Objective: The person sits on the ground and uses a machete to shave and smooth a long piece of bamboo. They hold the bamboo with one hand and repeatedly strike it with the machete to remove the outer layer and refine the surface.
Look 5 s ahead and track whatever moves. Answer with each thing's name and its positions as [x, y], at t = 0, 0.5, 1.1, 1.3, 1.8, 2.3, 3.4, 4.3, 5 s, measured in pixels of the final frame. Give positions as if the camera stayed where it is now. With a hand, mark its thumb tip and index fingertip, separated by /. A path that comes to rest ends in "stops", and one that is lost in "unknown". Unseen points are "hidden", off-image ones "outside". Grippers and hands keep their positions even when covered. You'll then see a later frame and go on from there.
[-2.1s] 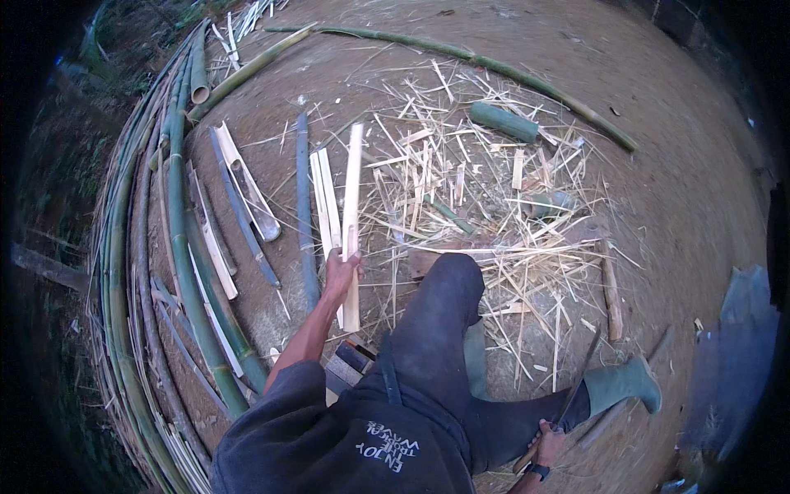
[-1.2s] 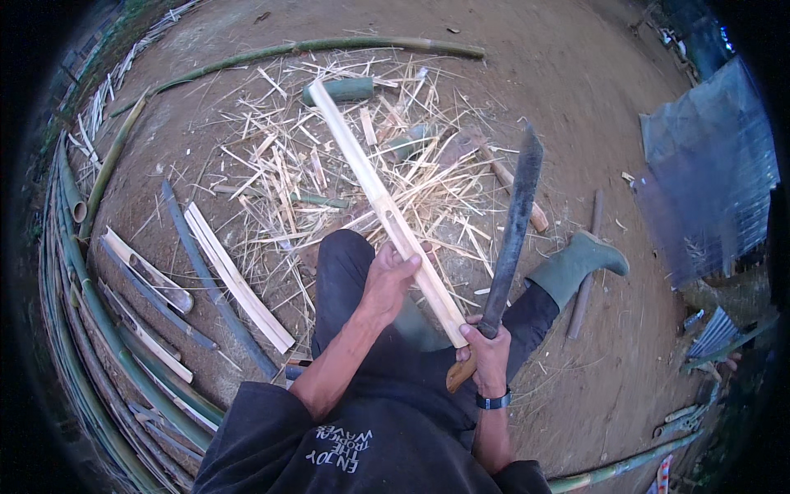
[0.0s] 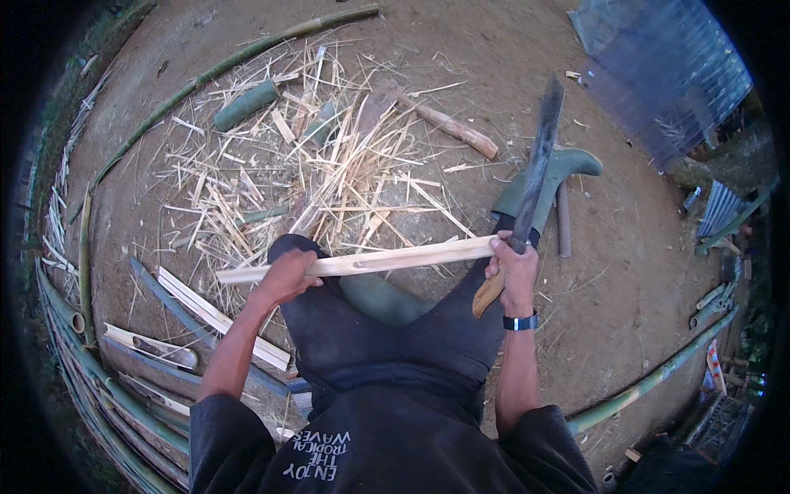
split bamboo slat: [360, 263] [373, 251] [356, 276] [357, 274] [361, 276] [371, 280] [382, 299] [381, 295] [394, 300]
machete with wooden handle: [531, 198] [435, 214] [400, 264] [409, 252] [418, 229] [431, 244] [458, 233] [466, 221] [528, 190]
left hand: [317, 284]/[310, 266] [364, 291]/[368, 276] [357, 312]/[362, 286] [357, 310]/[360, 285] [361, 314]/[366, 297] [362, 327]/[365, 313] [364, 354]/[371, 336] [362, 354]/[369, 333] [367, 361]/[373, 341]
right hand: [496, 239]/[501, 236] [486, 279]/[496, 267] [479, 291]/[483, 275] [478, 295]/[480, 276] [487, 277]/[491, 261] [501, 280]/[503, 268] [523, 281]/[527, 264] [528, 262]/[535, 247] [543, 243]/[550, 238]

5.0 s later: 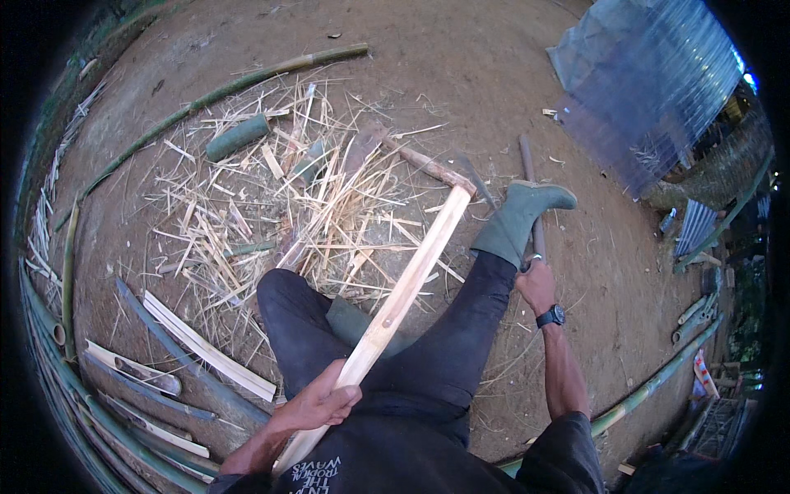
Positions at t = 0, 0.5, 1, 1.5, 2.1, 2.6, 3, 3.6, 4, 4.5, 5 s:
split bamboo slat: [380, 331] [361, 313] [359, 320] [377, 318] [360, 309] [364, 312] [371, 323] [375, 329] [372, 320] [370, 317] [378, 325]
machete with wooden handle: [504, 227] [449, 243] [419, 283] [510, 216] [406, 296] [439, 239] [474, 228] [478, 219] [519, 206] [469, 228] [444, 257]
left hand: [356, 388]/[362, 370] [349, 359]/[355, 351] [347, 367]/[355, 357] [348, 383]/[356, 372] [352, 360]/[357, 346] [354, 365]/[358, 356] [354, 376]/[359, 366] [356, 384]/[360, 374] [352, 383]/[356, 372] [354, 372]/[362, 363] [356, 383]/[362, 373]
right hand: [518, 276]/[525, 270] [485, 303]/[491, 289] [489, 303]/[494, 289] [517, 268]/[523, 260] [482, 321]/[485, 301] [491, 297]/[496, 280] [502, 286]/[512, 270] [505, 282]/[512, 270] [519, 264]/[528, 259] [496, 293]/[504, 280] [502, 290]/[508, 277]

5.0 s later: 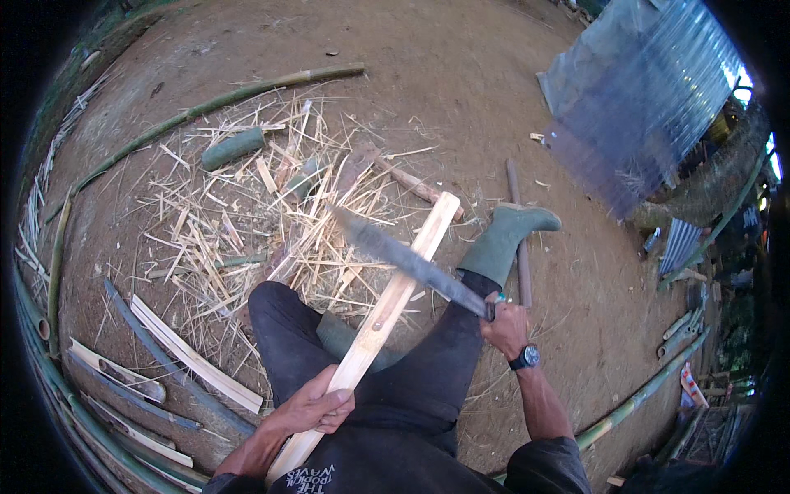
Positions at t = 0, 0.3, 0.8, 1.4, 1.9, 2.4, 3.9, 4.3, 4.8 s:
split bamboo slat: [370, 338] [367, 322] [357, 325] [368, 341] [365, 330] [355, 331] [361, 339] [360, 340] [354, 335]
machete with wooden handle: [432, 275] [497, 236] [424, 257] [470, 245] [498, 237] [430, 258] [444, 259] [517, 225] [446, 250]
left hand: [348, 393]/[354, 385] [353, 383]/[357, 370] [354, 366]/[358, 350] [356, 386]/[360, 373] [354, 382]/[358, 361] [351, 361]/[348, 327] [346, 379]/[345, 345] [341, 381]/[342, 347] [348, 376]/[352, 361]
right hand: [488, 308]/[494, 296] [502, 295]/[511, 288] [470, 320]/[476, 307] [493, 304]/[500, 291] [504, 295]/[513, 291] [471, 319]/[479, 304] [482, 308]/[488, 294] [518, 279]/[524, 277] [479, 305]/[484, 291]

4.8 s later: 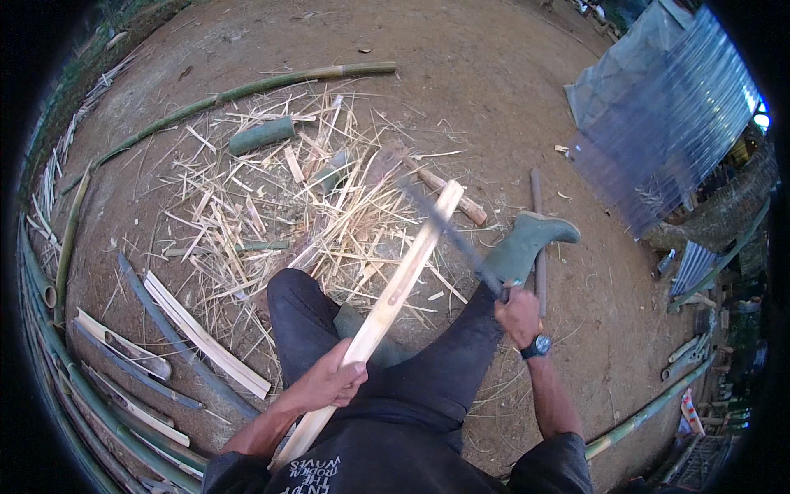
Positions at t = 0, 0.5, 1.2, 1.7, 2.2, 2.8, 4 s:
split bamboo slat: [375, 326] [398, 334] [356, 279] [355, 305] [348, 312] [356, 307] [381, 333]
machete with wooden handle: [468, 252] [485, 261] [447, 275] [399, 288] [391, 292] [403, 289] [461, 258]
left hand: [366, 366]/[370, 352] [368, 386]/[376, 368] [354, 332]/[361, 307] [349, 361]/[358, 342] [352, 365]/[355, 347] [356, 365]/[359, 344] [355, 401]/[365, 385]
right hand: [496, 308]/[502, 294] [511, 302]/[519, 294] [469, 331]/[478, 325] [461, 337]/[470, 325] [444, 344]/[449, 329] [460, 327]/[463, 315] [505, 299]/[512, 289]

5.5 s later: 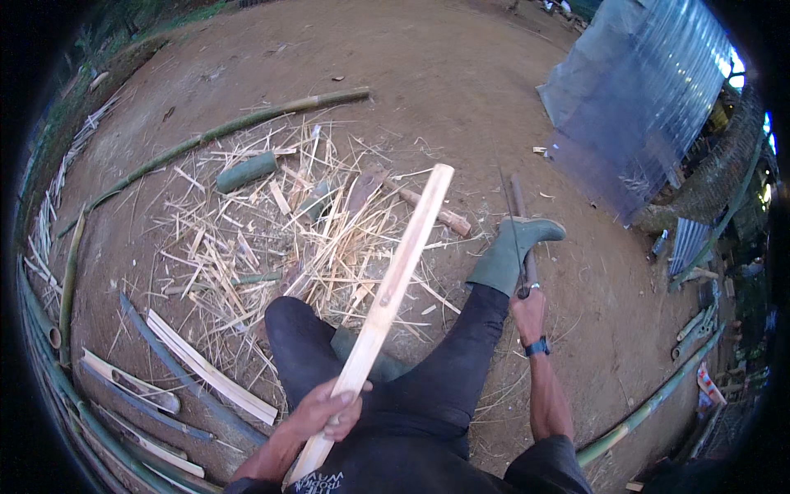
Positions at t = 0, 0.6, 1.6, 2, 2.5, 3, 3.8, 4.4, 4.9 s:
split bamboo slat: [377, 326] [374, 333] [377, 324] [384, 327] [371, 312] [370, 325] [375, 317] [369, 318] [370, 311]
machete with wooden handle: [516, 245] [443, 267] [431, 291] [435, 288] [469, 261] [425, 283] [513, 243] [427, 300] [465, 260]
left hand: [350, 392]/[368, 388] [344, 393]/[367, 389] [367, 380]/[368, 365] [364, 389]/[363, 371] [360, 366]/[360, 345] [360, 375]/[357, 348] [359, 373]/[354, 340] [355, 368]/[350, 334] [357, 364]/[350, 332]
right hand: [512, 296]/[520, 290] [499, 305]/[505, 292] [488, 321]/[494, 305] [495, 312]/[502, 306] [497, 315]/[505, 304] [485, 312]/[490, 297] [514, 295]/[522, 291] [490, 322]/[494, 306] [496, 318]/[503, 306]

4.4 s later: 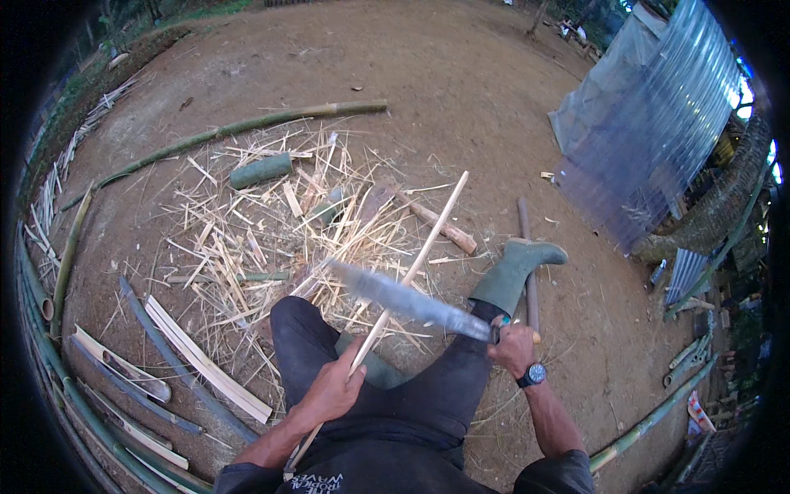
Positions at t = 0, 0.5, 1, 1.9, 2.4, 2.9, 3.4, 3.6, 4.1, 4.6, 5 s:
split bamboo slat: [381, 322] [383, 316] [390, 331] [377, 309] [379, 321] [379, 305] [383, 293] [369, 297] [389, 315] [390, 325] [391, 312]
machete with wooden handle: [434, 311] [474, 276] [529, 234] [486, 269] [522, 231] [416, 327] [506, 265] [414, 322] [532, 221] [490, 249] [449, 308]
left hand: [364, 370]/[361, 337] [366, 367]/[361, 335] [363, 384]/[361, 349] [363, 361]/[354, 329] [361, 375]/[348, 338] [358, 364]/[346, 329] [356, 352]/[367, 356] [349, 333]/[360, 341] [352, 368]/[376, 359] [361, 364]/[384, 359] [369, 341]/[381, 345]
right hand: [493, 337]/[498, 322] [500, 333]/[507, 323] [529, 290]/[534, 287] [509, 324]/[516, 318] [534, 287]/[538, 285] [485, 345]/[489, 331] [511, 321]/[522, 313] [470, 354]/[476, 338] [532, 277]/[539, 273] [520, 302]/[525, 301] [489, 348]/[498, 333]

